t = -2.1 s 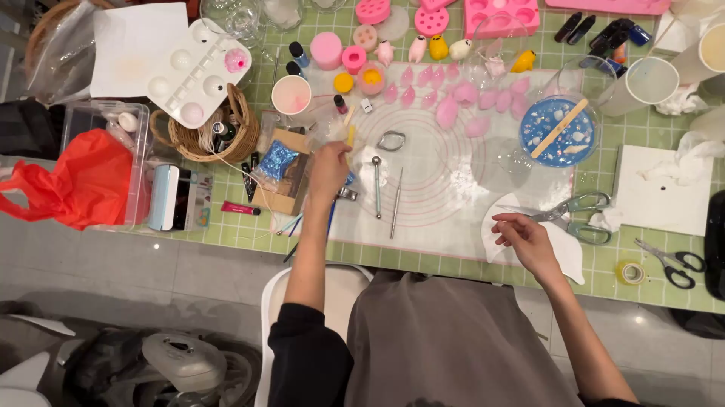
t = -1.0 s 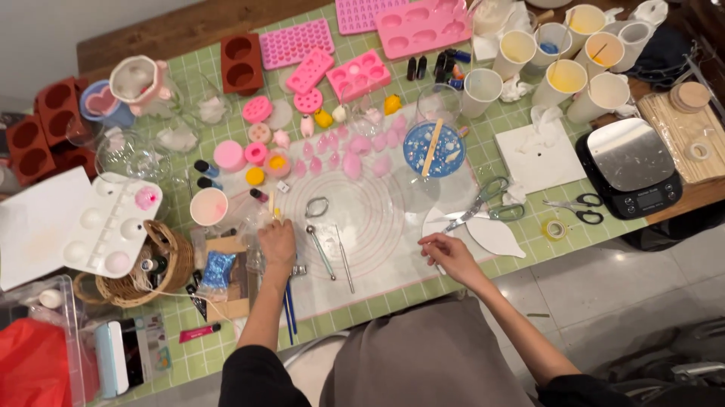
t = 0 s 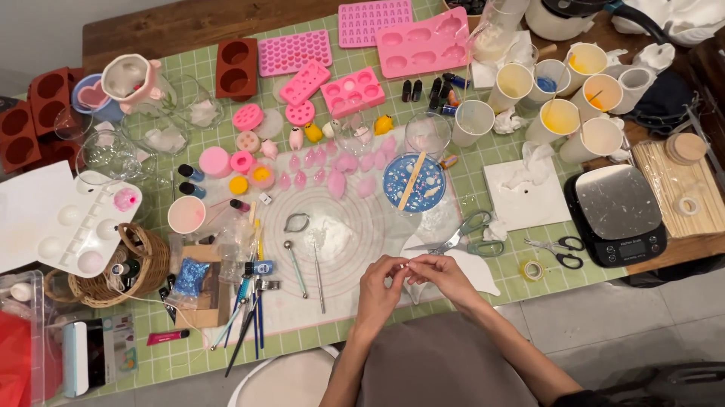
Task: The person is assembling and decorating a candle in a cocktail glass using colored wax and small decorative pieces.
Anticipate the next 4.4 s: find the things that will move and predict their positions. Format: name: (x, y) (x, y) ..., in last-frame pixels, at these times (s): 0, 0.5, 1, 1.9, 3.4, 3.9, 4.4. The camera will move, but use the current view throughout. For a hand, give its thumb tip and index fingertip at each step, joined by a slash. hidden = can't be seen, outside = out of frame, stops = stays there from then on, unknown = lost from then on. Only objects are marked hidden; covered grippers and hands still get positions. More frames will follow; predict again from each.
left hand: (405, 269)/(406, 262) (416, 255)/(418, 249) (416, 252)/(416, 245) (389, 252)/(392, 244) (341, 253)/(342, 250) (351, 225)/(345, 219) (409, 197)/(397, 188)
right hand: (415, 265)/(406, 265) (426, 255)/(416, 256) (427, 249)/(420, 250) (422, 202)/(423, 192) (414, 245)/(407, 237) (410, 224)/(435, 182) (419, 229)/(451, 184)

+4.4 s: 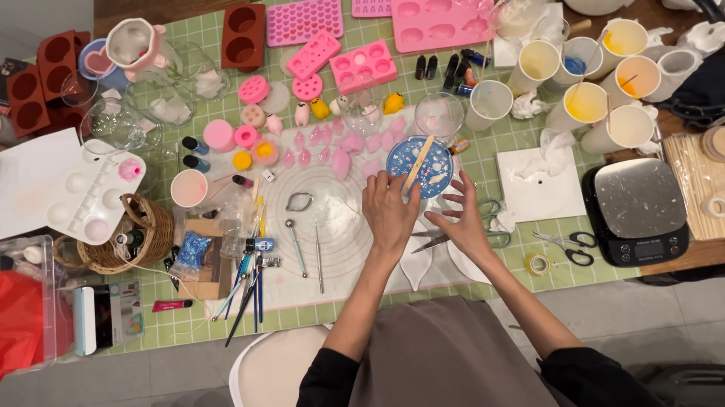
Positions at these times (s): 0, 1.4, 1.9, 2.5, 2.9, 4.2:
right hand: (427, 218)/(464, 172) (430, 218)/(464, 173) (430, 218)/(463, 173) (443, 190)/(454, 166) (422, 174)/(425, 163) (414, 171)/(420, 159)

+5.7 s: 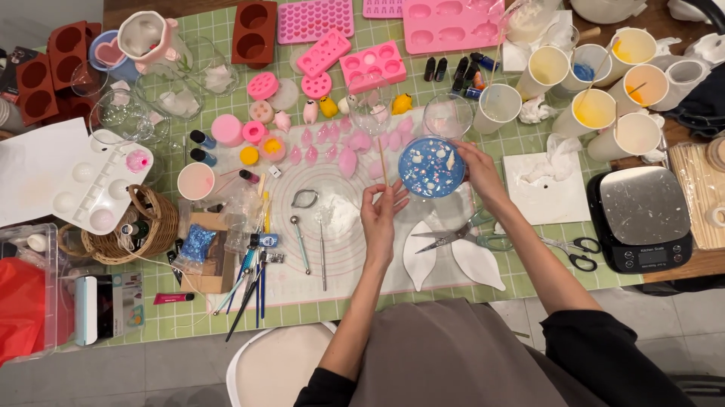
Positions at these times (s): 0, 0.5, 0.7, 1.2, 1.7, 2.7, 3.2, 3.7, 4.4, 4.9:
cocktail glass with blue wax: (432, 167) (430, 165) (430, 165) (431, 166) (431, 163) (432, 172) (432, 173) (444, 117) (464, 34) outside
wooden wick-holder stick: (383, 164) (387, 169) (380, 168) (368, 185) (363, 215) hidden hidden (359, 251) stops
left hand: (388, 189)/(390, 189) (392, 196)/(394, 196) (387, 196)/(388, 195) (369, 204)/(366, 205) (355, 230)/(351, 226) (369, 157)/(387, 152) (378, 159)/(397, 157) (360, 109)/(384, 90) (323, 14)/outside outside
right hand: (462, 150)/(449, 144) (455, 142)/(443, 141) (457, 141)/(449, 133) (471, 162)/(457, 155) (464, 156)/(452, 147) (481, 173)/(462, 161) (427, 192)/(430, 167) (429, 161)/(439, 127) (427, 116)/(437, 58) outside

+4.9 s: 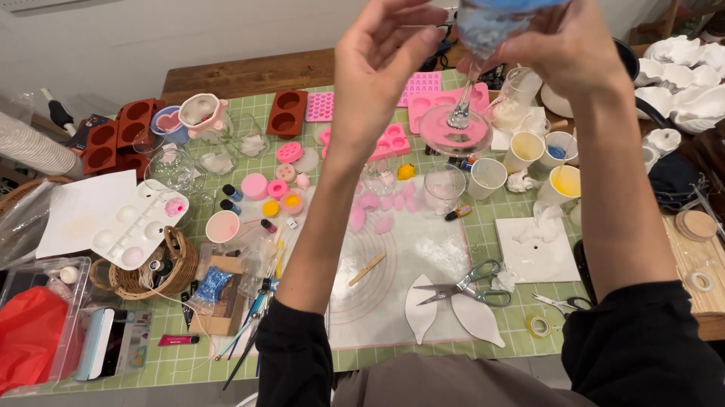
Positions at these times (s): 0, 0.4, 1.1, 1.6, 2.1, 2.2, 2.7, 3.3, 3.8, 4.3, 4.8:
cocktail glass with blue wax: (498, 25) (509, 18) (512, 14) (466, 9) (448, 20) (434, 30) (413, 75) (445, 188) (452, 235) (452, 232) (451, 226)
left hand: (429, 31)/(426, 6) (472, 43)/(465, 14) (478, 35)/(470, 1) (484, 59)/outside (461, 66)/(427, 37) (451, 79)/(439, 57) (405, 143)/(414, 106) (427, 228)/(438, 178) (438, 254)/(447, 216) (446, 249)/(451, 225) (446, 244)/(449, 222)
right hand: (501, 50)/(493, 8) (536, 33)/(507, 12) (536, 32)/outside (452, 32)/outside (434, 95)/(444, 49) (439, 120)/(440, 52) (433, 172)/(433, 131) (442, 238)/(466, 178) (448, 264)/(470, 212) (483, 240)/(468, 211) (462, 195)/(448, 197)

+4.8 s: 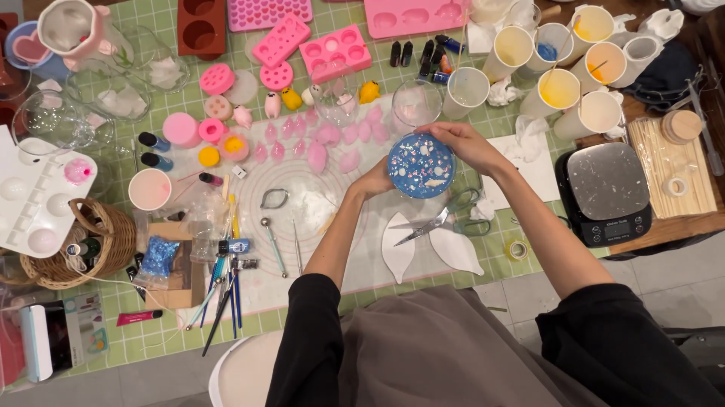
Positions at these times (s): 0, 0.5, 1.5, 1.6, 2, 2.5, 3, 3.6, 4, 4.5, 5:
cocktail glass with blue wax: (420, 166) (421, 165) (420, 166) (420, 166) (418, 170) (419, 169) (418, 167) (419, 163) (451, 147) (481, 139) (469, 138)
left hand: (416, 183)/(419, 155) (416, 184)/(419, 156) (420, 126)/(424, 128) (422, 132)/(423, 128) (419, 136)/(418, 130) (417, 135)/(408, 134) (423, 110)/(417, 130) (335, 193)/(333, 192) (329, 199)/(330, 196) (390, 123)/(376, 124) (396, 119)/(385, 115)
right hand: (432, 130)/(415, 131) (429, 129)/(420, 133) (444, 122)/(436, 131) (446, 130)/(434, 135) (448, 145)/(432, 156) (446, 145)/(430, 156) (448, 143)/(432, 153) (450, 159)/(436, 147) (485, 144)/(469, 132) (517, 140)/(502, 127) (504, 138)/(491, 130)

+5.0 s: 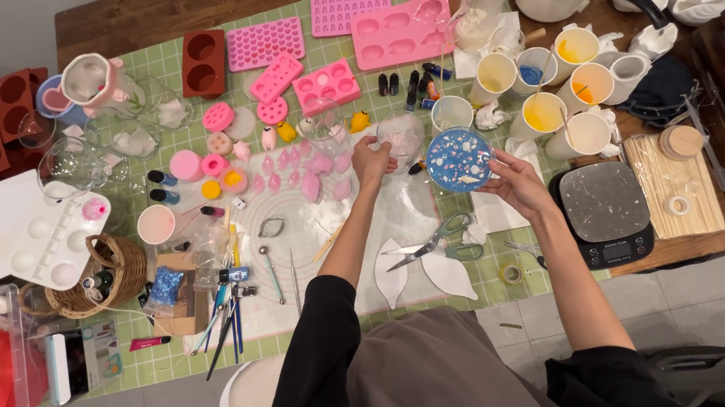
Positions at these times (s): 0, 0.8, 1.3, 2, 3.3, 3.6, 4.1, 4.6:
cocktail glass with blue wax: (459, 161) (451, 149) (442, 149) stops
empty clear glass: (400, 137) (393, 115) stops
left hand: (387, 144)/(377, 139) (389, 157)/(389, 159) (424, 210)/(440, 193) (424, 208)/(437, 198) (428, 201)/(428, 198) (424, 205)/(426, 202) (417, 205)/(418, 202) (415, 207)/(416, 204)
right hand: (491, 162)/(480, 152) (486, 149)/(473, 136) (491, 148)/(470, 144) (444, 247)/(439, 225) (456, 212)/(457, 204) stops

